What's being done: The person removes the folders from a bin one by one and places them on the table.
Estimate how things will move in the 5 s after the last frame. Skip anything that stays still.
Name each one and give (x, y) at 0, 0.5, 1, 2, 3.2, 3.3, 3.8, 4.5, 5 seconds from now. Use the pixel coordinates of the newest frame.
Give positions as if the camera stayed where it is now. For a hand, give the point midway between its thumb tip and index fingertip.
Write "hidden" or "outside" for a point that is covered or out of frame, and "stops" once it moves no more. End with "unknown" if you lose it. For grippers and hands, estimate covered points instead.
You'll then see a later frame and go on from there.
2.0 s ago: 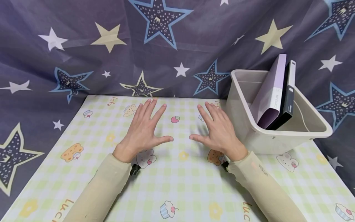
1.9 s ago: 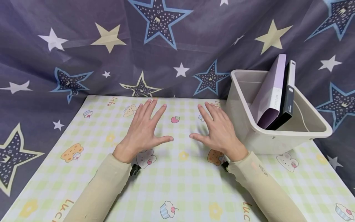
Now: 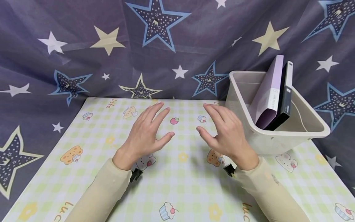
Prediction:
left hand: (167, 121) (170, 123) (173, 125) (192, 129) (214, 130) (215, 130) (221, 129) (229, 128) (233, 127)
right hand: (197, 116) (201, 115) (204, 115) (220, 114) (267, 103) (269, 103) (277, 103) (297, 100) (294, 104)

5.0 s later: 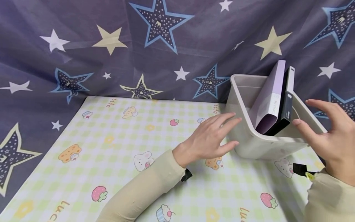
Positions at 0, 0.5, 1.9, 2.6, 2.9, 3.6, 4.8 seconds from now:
lavender folder: (268, 97) (268, 97) (268, 97) (268, 97) (268, 97) (268, 97) (272, 91)
left hand: (234, 130) (240, 130) (258, 124) (261, 121) (263, 121) (268, 120) (270, 109)
right hand: (296, 110) (297, 114) (301, 122) (306, 126) stops

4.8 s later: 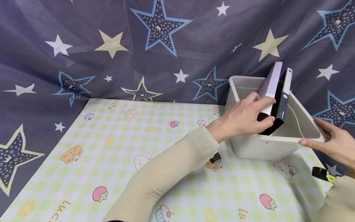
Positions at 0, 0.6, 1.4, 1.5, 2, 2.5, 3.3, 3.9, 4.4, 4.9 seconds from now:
lavender folder: (268, 92) (266, 91) (268, 90) (267, 90) (267, 89) (266, 89) (265, 85) (263, 89) stops
left hand: (267, 110) (266, 110) (263, 112) (263, 111) (263, 110) (260, 109) (262, 103) (261, 98) stops

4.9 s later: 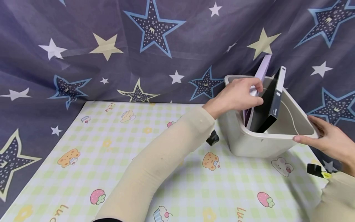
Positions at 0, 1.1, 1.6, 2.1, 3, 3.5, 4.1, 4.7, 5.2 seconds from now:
lavender folder: (255, 89) (258, 84) (249, 87) (248, 87) (247, 85) (245, 86) (244, 87) (242, 82) (238, 81)
left hand: (254, 96) (253, 85) (237, 83) (235, 83) (230, 78) (227, 79) (226, 80) (222, 78) (217, 79)

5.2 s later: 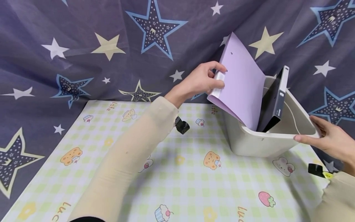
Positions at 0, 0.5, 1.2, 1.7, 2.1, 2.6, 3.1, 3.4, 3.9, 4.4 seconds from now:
lavender folder: (240, 81) (237, 81) (234, 81) (231, 84) (229, 84) (225, 87) (221, 88) (220, 90) (217, 91) (214, 94)
left hand: (219, 80) (217, 82) (212, 82) (209, 84) (206, 85) (201, 88) (195, 91) (192, 93) (187, 96) (182, 99)

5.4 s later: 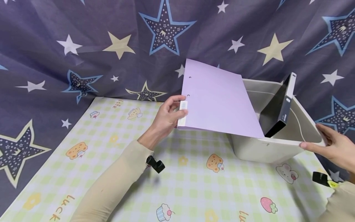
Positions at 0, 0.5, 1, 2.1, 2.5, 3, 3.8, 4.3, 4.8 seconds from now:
lavender folder: (216, 99) (213, 101) (210, 102) (201, 102) (201, 103) (201, 106) (203, 113) (203, 115) (203, 118)
left hand: (181, 105) (177, 108) (173, 110) (165, 111) (165, 112) (167, 114) (172, 119) (174, 121) (175, 123)

